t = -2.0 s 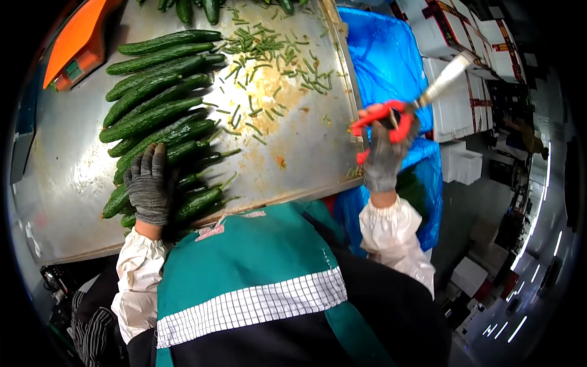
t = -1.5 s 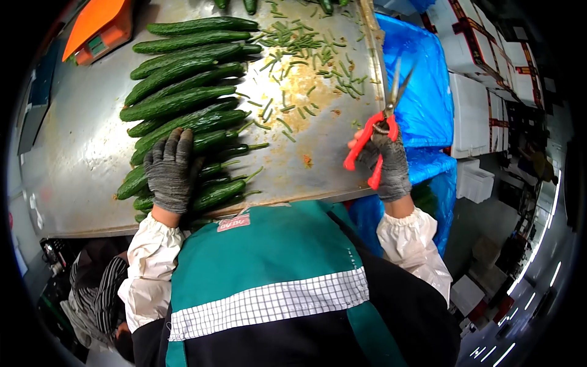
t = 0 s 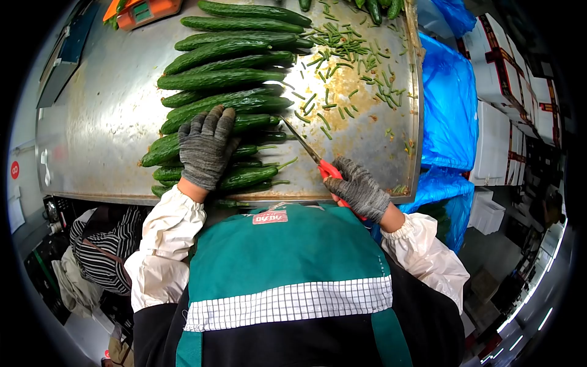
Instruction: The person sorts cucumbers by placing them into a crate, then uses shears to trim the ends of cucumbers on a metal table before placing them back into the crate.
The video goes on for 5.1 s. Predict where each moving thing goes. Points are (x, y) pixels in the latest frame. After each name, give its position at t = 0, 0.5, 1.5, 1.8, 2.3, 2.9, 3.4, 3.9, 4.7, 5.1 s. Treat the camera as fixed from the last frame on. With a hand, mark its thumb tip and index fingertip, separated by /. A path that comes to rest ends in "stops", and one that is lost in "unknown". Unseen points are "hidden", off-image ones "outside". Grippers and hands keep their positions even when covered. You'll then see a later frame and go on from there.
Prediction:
red-handled shears: (323, 165) (334, 184) (334, 175) (368, 145) (359, 140) (340, 121) (301, 95) stops
large bunch of cucumbers: (227, 72) (227, 72) (227, 72) (227, 72) (227, 72) (227, 72) (228, 70) (230, 68) (228, 53) (226, 35)
left hand: (235, 138)/(231, 108) (235, 138)/(230, 107) (235, 138)/(230, 106) (231, 142)/(229, 104) (198, 164)/(189, 128) (193, 162)/(183, 129) (186, 153)/(196, 130) (189, 154)/(193, 119) (184, 101)/(186, 63) (182, 69)/(183, 36)
right hand: (325, 180)/(331, 178) (341, 199)/(342, 192) (335, 186)/(338, 182) (363, 161)/(377, 149) (354, 158)/(369, 138) (350, 144)/(373, 117) (283, 140)/(257, 112) (272, 128)/(246, 94) (266, 88)/(233, 50) (256, 52)/(233, 16)

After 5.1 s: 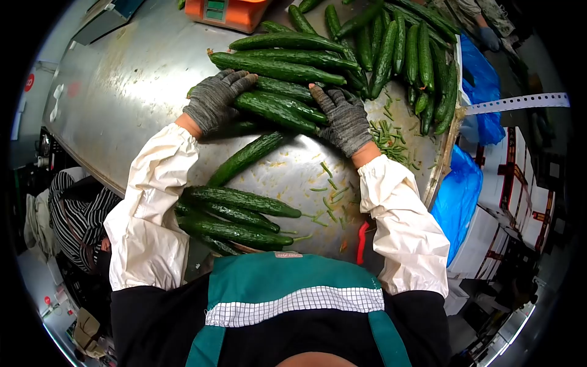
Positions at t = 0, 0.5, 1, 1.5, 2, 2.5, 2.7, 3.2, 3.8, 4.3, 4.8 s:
red-handled shears: (365, 229) (365, 229) (365, 229) (365, 229) (365, 229) (365, 229) (365, 229) (365, 229) (373, 228) (375, 234) (342, 240)
large bunch of cucumbers: (284, 78) (284, 79) (296, 88) (293, 74) (292, 64) (293, 70) (284, 82) (274, 81) stops
single green cucumber: (246, 158) (246, 158) (246, 158) (246, 158) (246, 158) (246, 158) (246, 158) (249, 194) (248, 184) (260, 174) (262, 173)
left hand: (239, 110)/(254, 76) (246, 122)/(258, 83) (275, 169)/(269, 123) (260, 155)/(273, 135) (258, 139)/(270, 122) (267, 139)/(280, 113) (241, 202)/(246, 147) (239, 209)/(245, 171) (266, 206)/(268, 186) (283, 189)/(278, 168) (288, 188)/(282, 169)
right hand: (315, 129)/(311, 84) (334, 143)/(339, 102) (313, 176)/(325, 152) unknown

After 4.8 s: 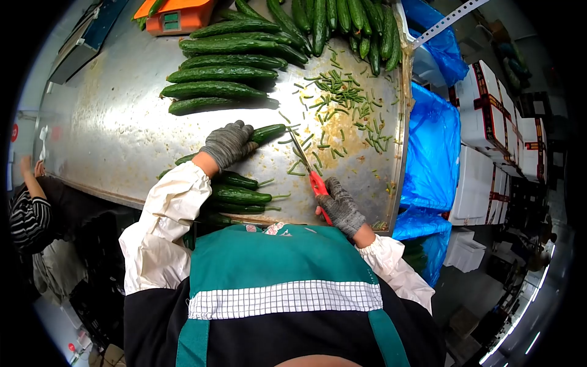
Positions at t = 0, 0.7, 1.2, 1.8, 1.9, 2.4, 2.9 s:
red-handled shears: (312, 172) (308, 169) (334, 166) (341, 166) (343, 166) (341, 162) (343, 161)
single green cucumber: (233, 144) (234, 144) (210, 78) (218, 76) stops
left hand: (255, 145)/(247, 131) (255, 147)/(249, 132) (232, 79)/(228, 58) (228, 83)/(229, 55) (213, 111)/(215, 88) (160, 77)/(163, 84) (170, 75)/(172, 78)
right hand: (318, 197)/(320, 192) (313, 189)/(316, 185) (334, 186)/(335, 185) (339, 187)/(341, 181) (341, 186)/(342, 179) (342, 184)/(342, 179) (343, 181)/(344, 175)

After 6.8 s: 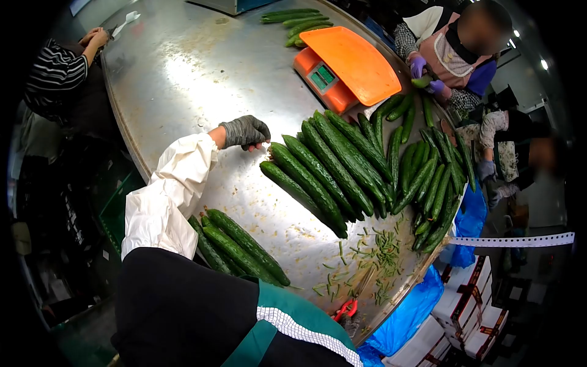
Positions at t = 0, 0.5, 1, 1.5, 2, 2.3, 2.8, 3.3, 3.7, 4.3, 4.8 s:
red-handled shears: hidden hidden hidden (355, 302) (356, 305) (373, 316) (372, 322) (369, 316) (368, 314) (364, 317) (364, 316)
left hand: (265, 140)/(268, 141) (271, 147)/(268, 153) (271, 146)/(265, 150) (263, 148)/(260, 156) (309, 237)/(306, 236) (348, 284)/(346, 277) (343, 314)/(360, 305) (332, 302)/(351, 296) (249, 288)/(274, 259) (244, 279)/(276, 269) (228, 295)/(261, 285)

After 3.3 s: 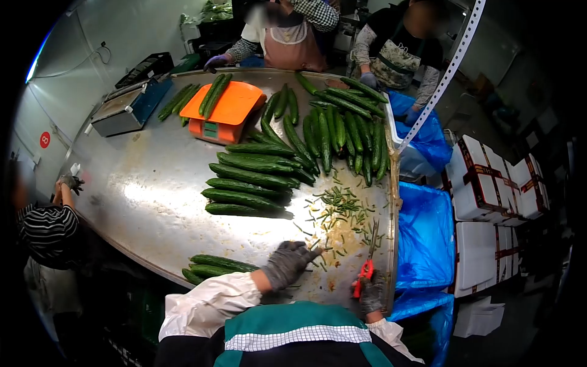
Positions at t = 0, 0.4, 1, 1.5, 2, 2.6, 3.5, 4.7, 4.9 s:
red-handled shears: (369, 261) (367, 260) (368, 266) (367, 265) (366, 266) (365, 265) (343, 267) (311, 265) (310, 264)
small bunch of cucumbers: (216, 269) (236, 277) (237, 279) (231, 277) (231, 276) (234, 267) (239, 244) stops
left hand: (304, 264)/(317, 250) (240, 292)/(241, 260) (234, 289)/(249, 267) (230, 308)/(245, 285) (235, 305)/(248, 283) (236, 283)/(251, 273) (242, 251)/(254, 235) unknown
right hand: (360, 277)/(366, 269) (360, 277)/(363, 269) (360, 283)/(363, 278) (359, 282)/(362, 277) (358, 282)/(362, 278) (357, 282)/(360, 277) (338, 285)/(344, 278) (315, 280)/(319, 275) (315, 280)/(319, 275)

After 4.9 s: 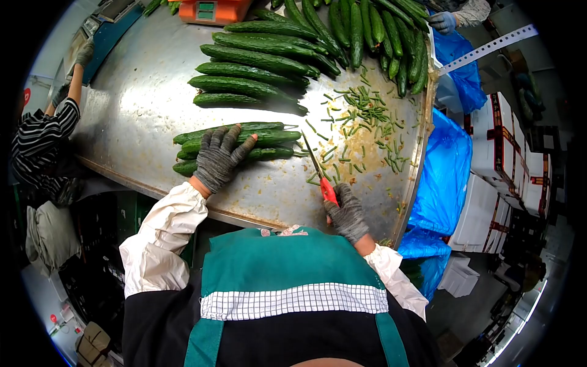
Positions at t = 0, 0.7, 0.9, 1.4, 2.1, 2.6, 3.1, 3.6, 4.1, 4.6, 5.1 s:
red-handled shears: (323, 179) (320, 159) (319, 158) (316, 158) (329, 201) (320, 194) (324, 193) (345, 199) (319, 187) (320, 189) (369, 172)
small bunch of cucumbers: (236, 145) (233, 147) (234, 147) (234, 146) (237, 146) (235, 148) (232, 147) (228, 147) (230, 148) (225, 149) (220, 152)
left hand: (240, 152)/(255, 135) (237, 159)/(254, 147) unknown
right hand: (327, 200)/(332, 194) (334, 176)/(333, 176) (332, 173)/(330, 174) (327, 174)/(326, 174) (341, 220)/(340, 216) (328, 212)/(328, 211) (329, 214)/(332, 210) (345, 223)/(354, 208) (322, 212)/(331, 196) (322, 211)/(329, 202) (364, 193)/(367, 182)

